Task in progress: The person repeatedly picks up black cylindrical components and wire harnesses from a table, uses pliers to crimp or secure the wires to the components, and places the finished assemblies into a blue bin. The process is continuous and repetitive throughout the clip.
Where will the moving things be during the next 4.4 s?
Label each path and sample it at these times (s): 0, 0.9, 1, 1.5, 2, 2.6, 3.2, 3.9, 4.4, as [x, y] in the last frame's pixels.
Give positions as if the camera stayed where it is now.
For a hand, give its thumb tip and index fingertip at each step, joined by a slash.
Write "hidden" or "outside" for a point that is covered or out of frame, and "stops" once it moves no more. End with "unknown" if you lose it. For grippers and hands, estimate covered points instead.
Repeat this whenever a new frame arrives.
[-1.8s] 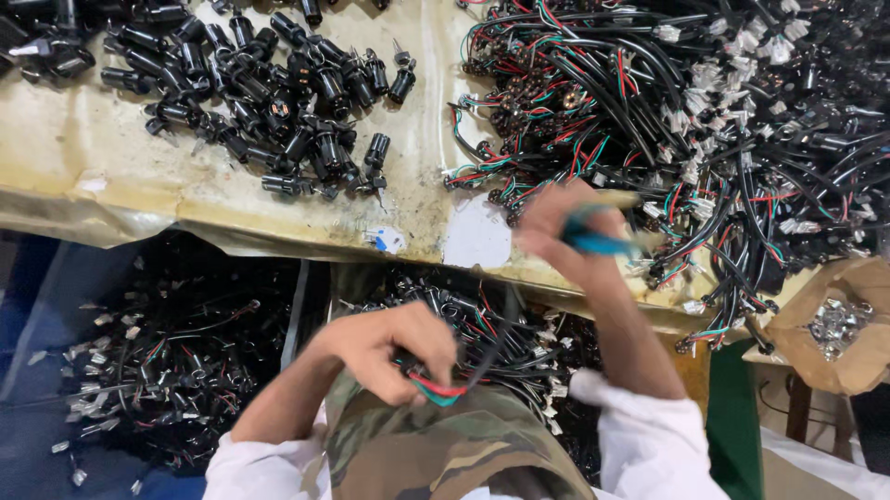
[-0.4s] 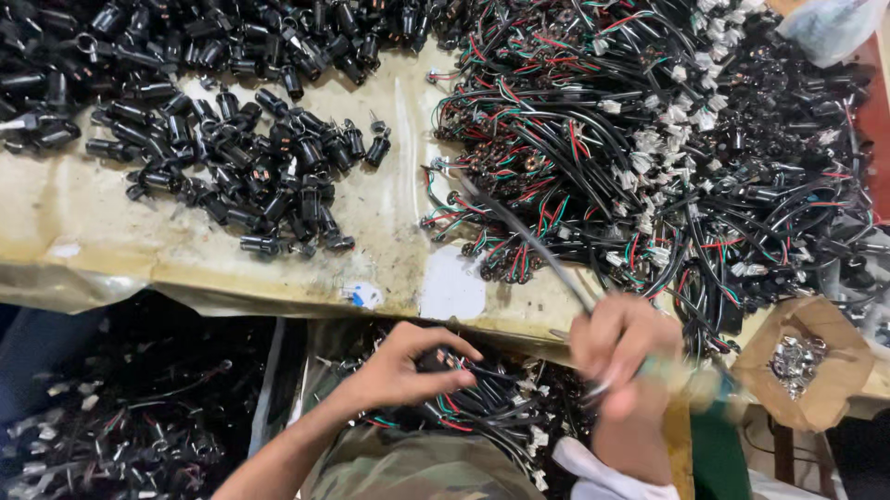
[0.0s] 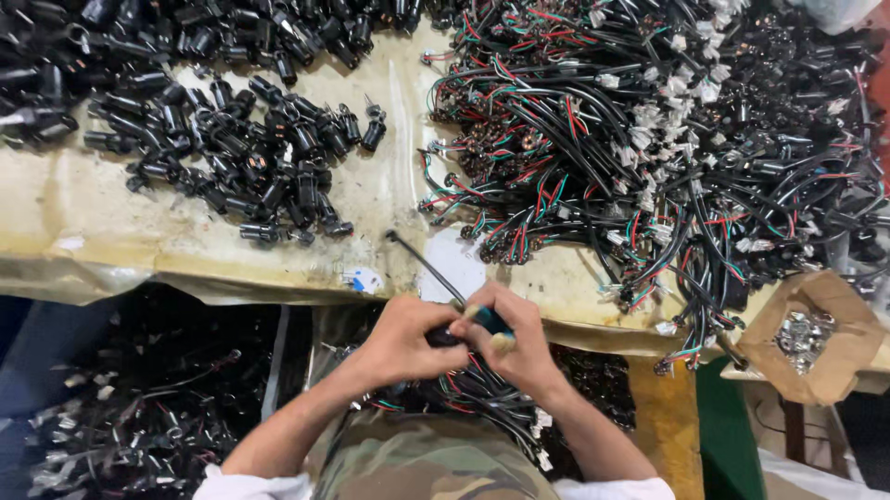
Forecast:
teal and yellow pliers: [491, 326] [463, 177] [480, 233] [451, 277] [520, 330] [568, 343] [469, 227] [448, 288] [527, 346]
black wire harness: [434, 275] [468, 400] hidden hidden hidden hidden hidden hidden hidden
black cylindrical key switch: [373, 133] [373, 133] [373, 133] [372, 153] [420, 330] [466, 379] hidden hidden hidden
black wire harness: hidden hidden hidden hidden [467, 269] [478, 297] [461, 394] hidden hidden
black cylindrical key switch: hidden hidden hidden hidden hidden hidden hidden [354, 252] [403, 293]
left hand: [466, 363]/[461, 344] [405, 435]/[454, 406] [401, 407]/[442, 371] [385, 168]/[371, 147] [436, 351]/[454, 318] [489, 405]/[469, 388] [406, 434]/[425, 400] [381, 256]/[348, 237] [404, 281]/[416, 294]
right hand: [461, 313]/[474, 306] [457, 189]/[477, 180] [461, 228]/[464, 215] [465, 296]/[466, 271] [481, 342]/[488, 319] [609, 379]/[544, 379] [450, 243]/[455, 243] [445, 302]/[451, 280] [469, 338]/[488, 325]

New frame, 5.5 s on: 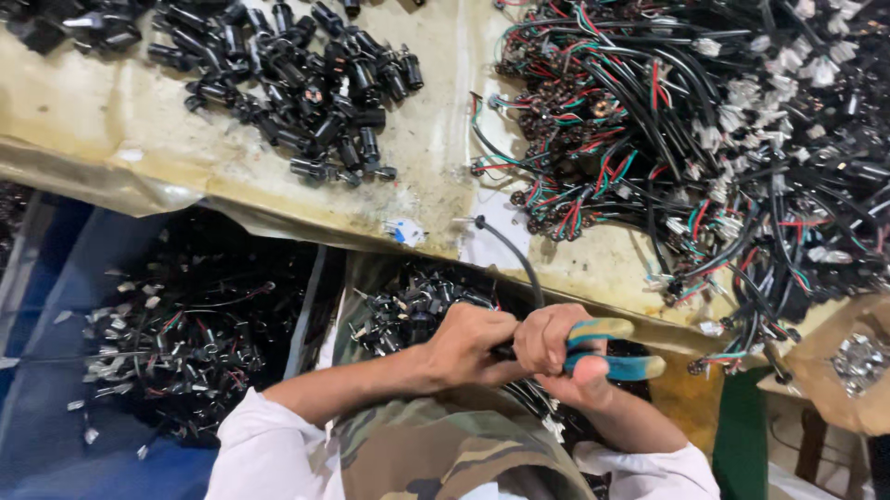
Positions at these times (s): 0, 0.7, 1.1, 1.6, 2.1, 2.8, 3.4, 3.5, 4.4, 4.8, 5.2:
teal and yellow pliers: [601, 350] [486, 232] [489, 238] [574, 276] [515, 263] [512, 267] [480, 300] [480, 297] [538, 323] [543, 317] [554, 319]
black wire harness: [523, 264] [482, 386] [482, 386] [482, 386] [482, 386] [482, 386] hidden hidden hidden hidden hidden
black cylindrical key switch: hidden [365, 144] [444, 215] [463, 266] [452, 242] [452, 259] [444, 249] [444, 247] hidden hidden hidden
black wire harness: hidden hidden hidden [580, 222] [545, 227] [503, 232] [548, 227] [549, 226] [579, 258] [571, 246] [596, 237]
handful of black key switches: hidden hidden hidden hidden hidden hidden hidden hidden hidden [425, 13] [418, 111]
left hand: [528, 374]/[512, 350] [387, 146]/[355, 143] [445, 232]/[465, 205] [472, 265]/[476, 281] [443, 225]/[456, 240] [444, 235]/[454, 249] [444, 219]/[448, 236] [442, 220]/[446, 236] unknown
right hand: [606, 371]/[560, 361] [497, 254]/[491, 226] [493, 239]/[496, 224] [519, 272]/[540, 261] [485, 279]/[496, 265] [473, 284]/[477, 282] [475, 279]/[476, 267] [472, 279]/[474, 266] [496, 328]/[509, 312] [499, 323]/[512, 311] [511, 307]/[521, 292]

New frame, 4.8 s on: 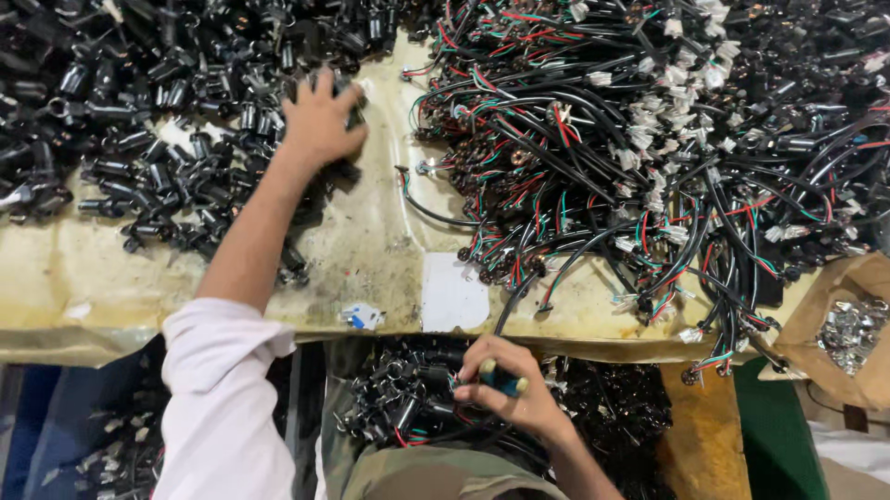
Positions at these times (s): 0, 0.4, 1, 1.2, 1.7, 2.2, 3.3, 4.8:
teal and yellow pliers: [501, 378] [505, 382] [435, 297] [440, 301] [477, 333] [486, 354] [440, 167] [438, 306]
black wire harness: [512, 301] [524, 293] [514, 283] [511, 279] [503, 272] [479, 268] [478, 422] hidden
handful of black key switches: [334, 118] [339, 212] [336, 197] [340, 196] [297, 206] stops
black cylindrical key switch: hidden hidden hidden [381, 199] [398, 251] [440, 366] hidden hidden
left hand: [363, 130]/[358, 86] [375, 229]/[376, 188] [366, 245]/[378, 238] [376, 242]/[389, 209] [412, 271]/[403, 241] [460, 390]/[465, 362] [419, 460]/[447, 437] [372, 285]/[395, 295]
right hand: [461, 392]/[470, 378] [464, 378]/[467, 363] [449, 311]/[437, 284] [447, 308]/[441, 287] [448, 338]/[460, 326] [468, 377]/[469, 354] [420, 201]/[445, 199] [448, 318]/[442, 295]

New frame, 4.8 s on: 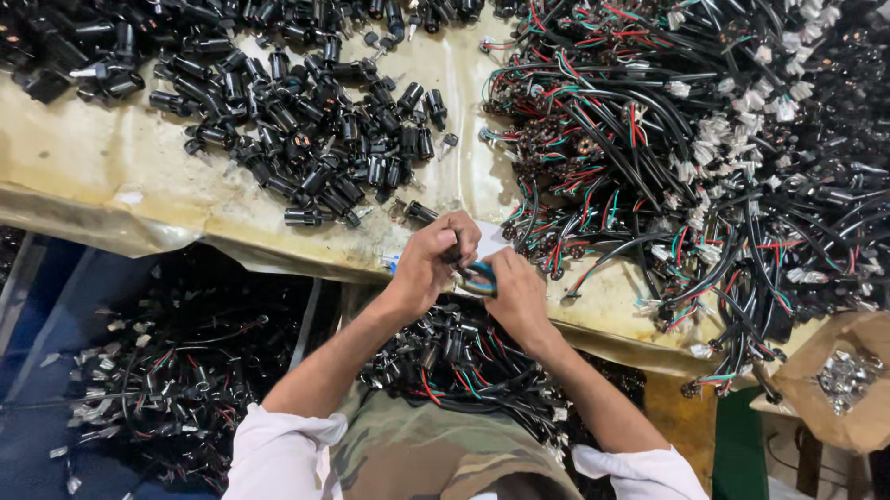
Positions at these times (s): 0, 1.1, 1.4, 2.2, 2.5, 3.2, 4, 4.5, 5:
teal and yellow pliers: [480, 278] [635, 369] [682, 310] [482, 275] [480, 284] [524, 327] [594, 265] [487, 268] [491, 276]
black wire harness: hidden [529, 305] [517, 337] hidden hidden hidden hidden hidden hidden
black cylindrical key switch: [452, 250] [509, 387] [473, 387] hidden hidden hidden hidden hidden hidden
black cylindrical key switch: [420, 212] [420, 212] [420, 212] [444, 215] [457, 262] [479, 321] [438, 393] hidden hidden
black wire harness: hidden hidden hidden hidden hidden [517, 265] [490, 416] hidden hidden
left hand: [445, 233]/[459, 250] [526, 409]/[504, 386] [486, 410]/[484, 392] [445, 233]/[452, 205] [466, 280]/[457, 245] [497, 354]/[495, 336] [442, 424]/[472, 411] [466, 102]/[448, 97] [481, 235]/[464, 206]
right hand: [486, 292]/[487, 268] [663, 413]/[592, 395] [628, 332]/[601, 331] [493, 286]/[489, 260] [492, 290]/[489, 269] [490, 316]/[506, 305] [550, 291]/[545, 276] [488, 274]/[500, 264] [489, 291]/[497, 264]

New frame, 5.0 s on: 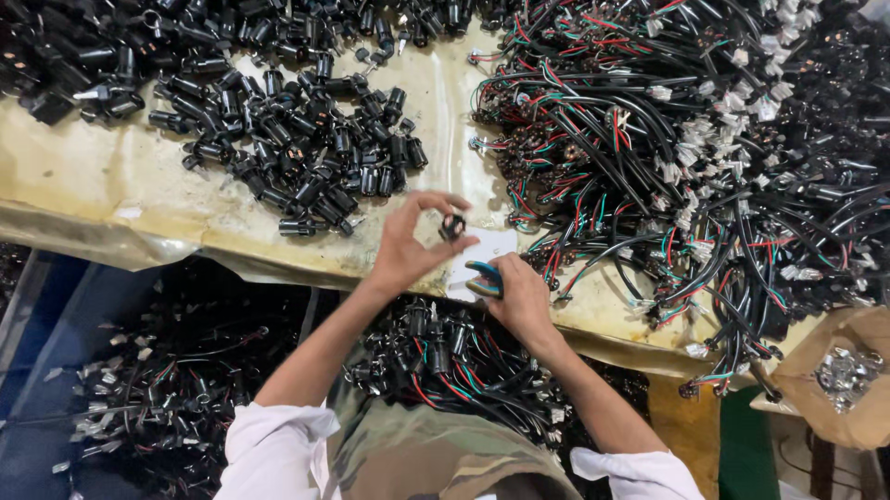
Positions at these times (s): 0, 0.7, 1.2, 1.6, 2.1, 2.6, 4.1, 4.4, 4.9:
teal and yellow pliers: [485, 279] [517, 330] [617, 374] [574, 272] [556, 249] [586, 238] [559, 325] [540, 333] [525, 328]
black cylindrical key switch: [452, 226] [472, 347] [508, 393] [429, 384] hidden hidden hidden hidden hidden
black wire harness: hidden [477, 269] [517, 305] [508, 402] hidden hidden hidden hidden hidden
handful of black key switches: hidden hidden [394, 166] [394, 166] [394, 166] [408, 176] [399, 202] stops
black cylindrical key switch: hidden hidden hidden hidden hidden hidden [460, 263] [452, 280] [481, 337]
black wire harness: hidden hidden hidden hidden hidden hidden [543, 262] [528, 266] [493, 264]
left hand: [470, 240]/[452, 211] [483, 368]/[482, 347] [527, 414]/[507, 390] [461, 412]/[485, 396] [441, 249]/[445, 203] [453, 199]/[445, 169] [469, 275]/[472, 272] [463, 261]/[472, 273] [499, 358]/[501, 341]
right hand: [484, 294]/[490, 267] [491, 341]/[493, 322] [638, 407]/[584, 396] [552, 268]/[568, 263] [539, 250]/[543, 232] [532, 240]/[546, 237] [507, 318]/[529, 307] [503, 328]/[521, 320] [491, 341]/[502, 324]

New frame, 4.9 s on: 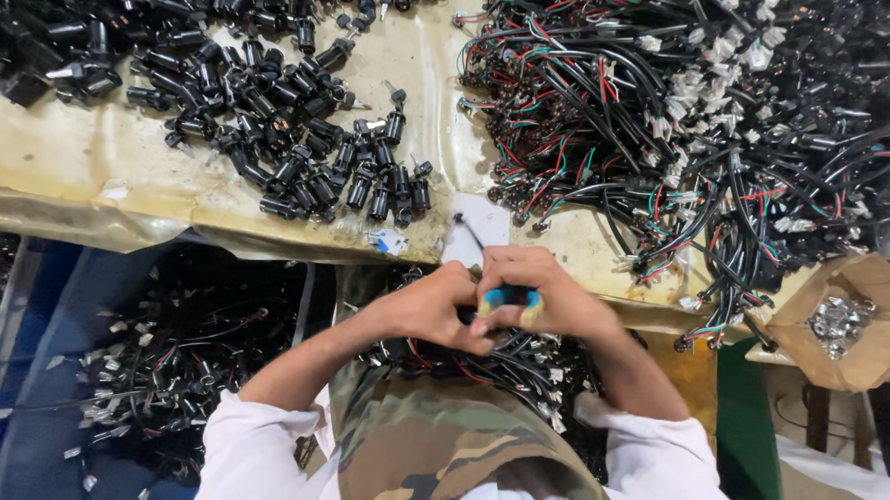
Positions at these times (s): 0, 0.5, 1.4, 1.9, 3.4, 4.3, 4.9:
teal and yellow pliers: [510, 303] [615, 326] [508, 187] [472, 258] [470, 275] [500, 280] [607, 381]
black cylindrical key switch: [467, 314] [498, 357] hidden hidden hidden hidden hidden
black wire harness: [476, 239] [512, 274] [490, 362] hidden hidden hidden hidden
black cylindrical key switch: hidden hidden hidden [431, 171] [427, 246] [458, 294] [498, 347]
black wire harness: hidden hidden hidden [499, 215] [471, 222] [469, 225] [510, 265]
left hand: [486, 334]/[488, 317] [507, 371]/[497, 351] [426, 387]/[460, 366] [429, 189]/[437, 169] [427, 227]/[435, 234] [476, 316]/[467, 296] [512, 381]/[510, 356]
right hand: [477, 318]/[487, 300] [679, 365]/[585, 340] [508, 191]/[509, 172] [463, 268]/[468, 248] [445, 265]/[457, 265] [464, 278]/[479, 270] [604, 415]/[564, 382]

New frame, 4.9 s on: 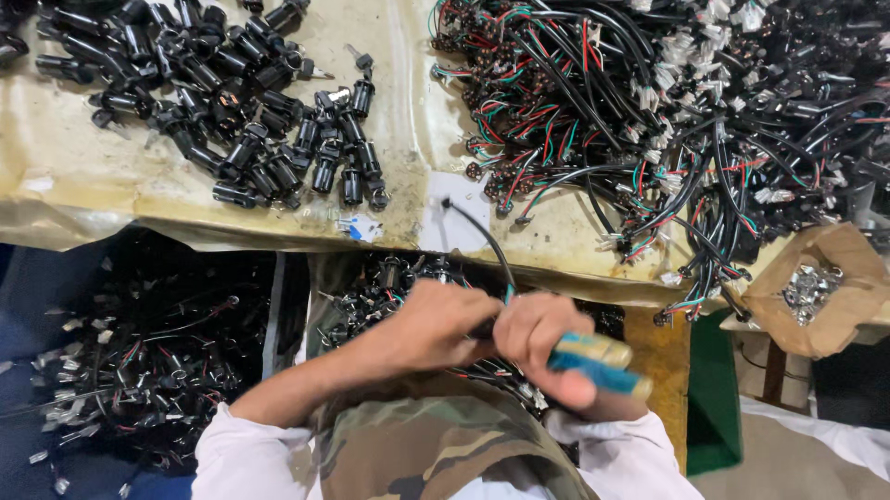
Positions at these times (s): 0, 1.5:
teal and yellow pliers: [595, 362] [465, 228]
left hand: [498, 364]/[495, 338] [406, 232]/[431, 231]
right hand: [594, 399]/[551, 364] [462, 242]/[469, 223]

